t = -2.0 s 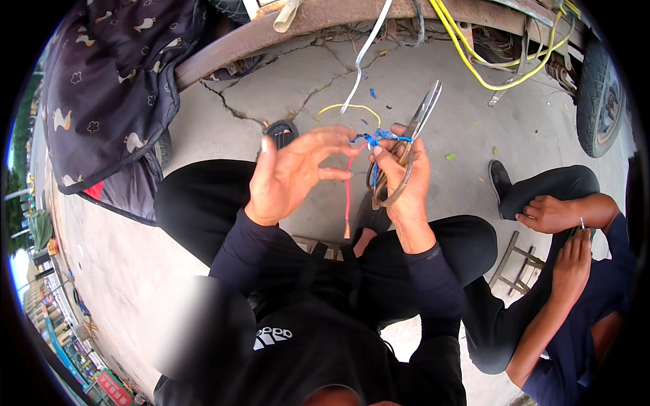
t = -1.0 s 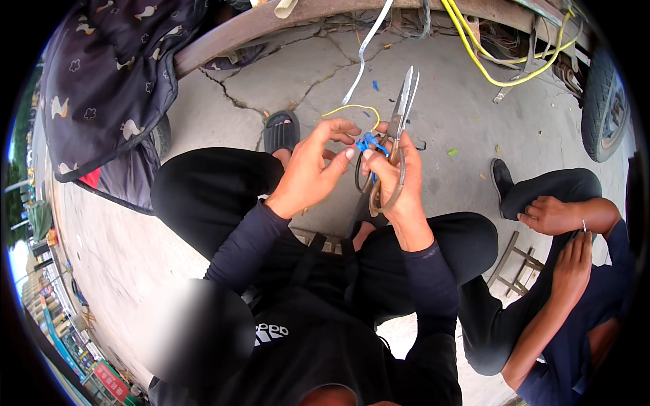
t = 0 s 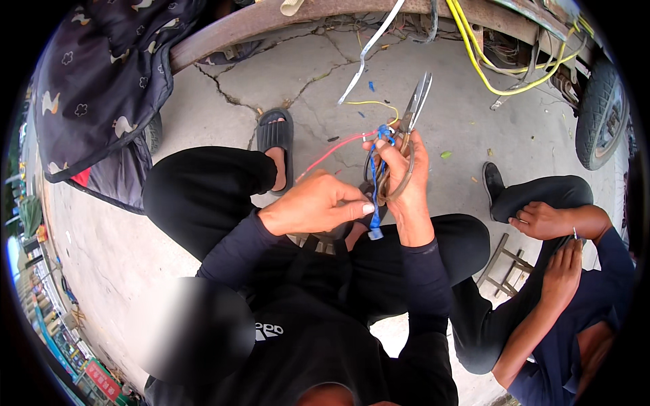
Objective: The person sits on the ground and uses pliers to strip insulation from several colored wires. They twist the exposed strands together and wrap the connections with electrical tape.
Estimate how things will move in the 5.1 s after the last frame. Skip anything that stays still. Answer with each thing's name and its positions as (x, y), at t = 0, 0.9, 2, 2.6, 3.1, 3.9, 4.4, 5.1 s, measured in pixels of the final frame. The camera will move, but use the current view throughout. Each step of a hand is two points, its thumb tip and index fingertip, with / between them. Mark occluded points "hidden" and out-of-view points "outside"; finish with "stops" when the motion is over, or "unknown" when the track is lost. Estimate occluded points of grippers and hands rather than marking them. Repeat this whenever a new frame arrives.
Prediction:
large metal scissors: (404, 137) (407, 138) (353, 177) (381, 181) (392, 185) (379, 147) (408, 97) (409, 98)
short red wire: (330, 153) (361, 154) (329, 122) (375, 155) (372, 155) (365, 155) (373, 123) (364, 114)
blue connector with blue and yellow wires: (384, 137) (374, 147) (347, 114) (390, 155) (352, 132) stops
left hand: (360, 213)/(354, 210) (359, 158)/(361, 148) (324, 131)/(322, 124) (372, 158)/(370, 153) (369, 151)/(374, 154) (352, 162)/(353, 155) (368, 124)/(373, 138) (358, 118)/(367, 127)
right hand: (381, 140)/(389, 125) (384, 154)/(392, 133) (339, 186)/(352, 167) (372, 187)/(377, 183) (379, 186)/(380, 185) (370, 162)/(380, 132) (388, 118)/(382, 92) (371, 117)/(384, 81)

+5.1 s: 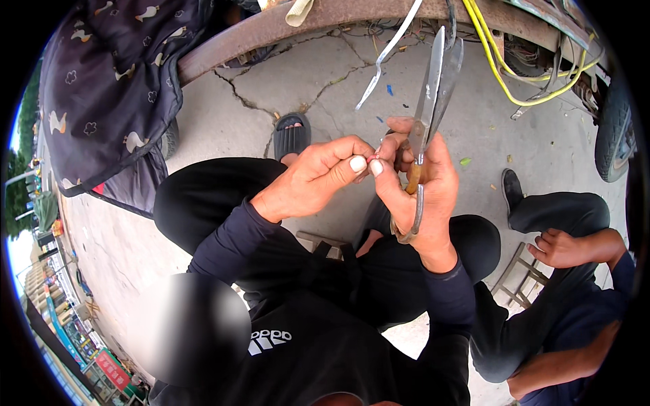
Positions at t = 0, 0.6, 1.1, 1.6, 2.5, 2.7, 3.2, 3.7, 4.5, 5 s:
large metal scissors: (419, 142) (393, 346) (201, 377) (214, 405) (343, 165) (350, 159) (366, 168) (358, 183) (356, 166) (366, 186)
short red wire: (370, 158) (340, 345) (181, 354) (191, 373) (303, 133) (315, 131) (258, 141) (274, 218) (308, 145) (273, 220)
left hand: (363, 163)/(375, 169) (333, 360)/(340, 347) (172, 372)/(184, 361) (185, 397)/(205, 400) (290, 149)/(287, 141) (297, 146)/(292, 141) (312, 145)/(310, 136) (290, 174)/(299, 183) (303, 158)/(311, 147) (302, 181)/(318, 193)
right hand: (377, 164)/(393, 122) (357, 349)/(382, 323) (190, 370)/(185, 325) outside/(203, 353) (332, 189)/(344, 135) (340, 189)/(353, 134) (359, 187)/(365, 155) (360, 192)/(354, 164) (362, 181)/(359, 153) (368, 196)/(362, 172)

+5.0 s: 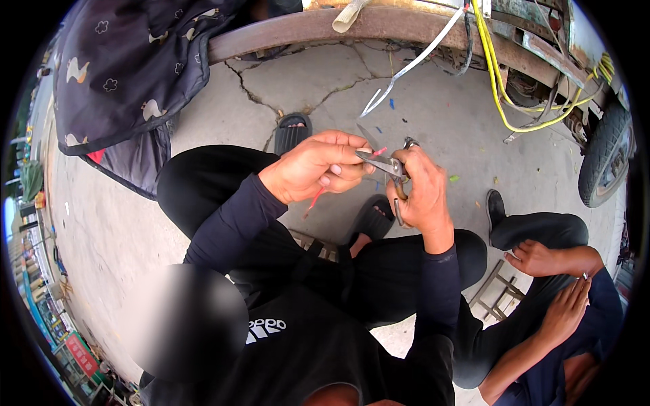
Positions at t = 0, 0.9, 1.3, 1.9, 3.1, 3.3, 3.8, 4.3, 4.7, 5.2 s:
large metal scissors: (396, 172) (386, 170) (411, 167) (387, 171) (383, 171) (387, 177) (375, 179) (386, 184) (387, 179) (390, 178)
short red wire: (323, 189) (339, 170) (313, 182) (346, 143) (369, 149) (378, 159) (374, 157) (412, 169) (409, 147) (409, 154)
left hand: (357, 157)/(368, 168) (371, 129)/(377, 140) (344, 131)/(357, 137) (355, 146)/(361, 135) (364, 154)/(364, 149) (370, 166)/(373, 164) (381, 162)/(378, 154) (404, 169)/(403, 180) (400, 154)/(398, 152) (402, 162)/(403, 169)
right hand: (395, 182)/(396, 159) (369, 193)/(375, 161) (390, 182)/(390, 160) (371, 189)/(388, 159) (382, 189)/(391, 165) (388, 191)/(395, 168) (386, 198)/(395, 179) (409, 198)/(421, 176) (411, 194)/(422, 173) (420, 191)/(426, 166)

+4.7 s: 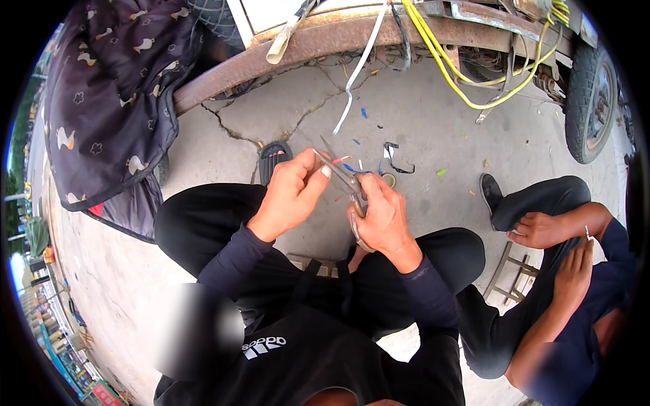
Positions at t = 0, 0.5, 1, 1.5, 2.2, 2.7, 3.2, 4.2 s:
large metal scissors: (354, 191) (357, 190) (348, 185) (467, 168) (316, 230) (322, 232) stops
short red wire: (335, 161) (330, 169) (276, 201) (249, 215) (241, 208) (275, 219) (326, 208) (261, 210)
left hand: (327, 170)/(327, 169) (323, 178)/(328, 184) (292, 155)/(301, 167) (260, 184)/(272, 188) (241, 196)/(257, 197) (275, 225)/(287, 232) (323, 216)/(323, 217) (238, 182)/(255, 177)
right hand: (355, 204)/(358, 182) (362, 199)/(358, 175) (309, 215)/(314, 177) (432, 168)/(443, 148) (295, 226)/(306, 221) (279, 219)/(285, 214) (334, 204)/(343, 205) (283, 238)/(282, 243)

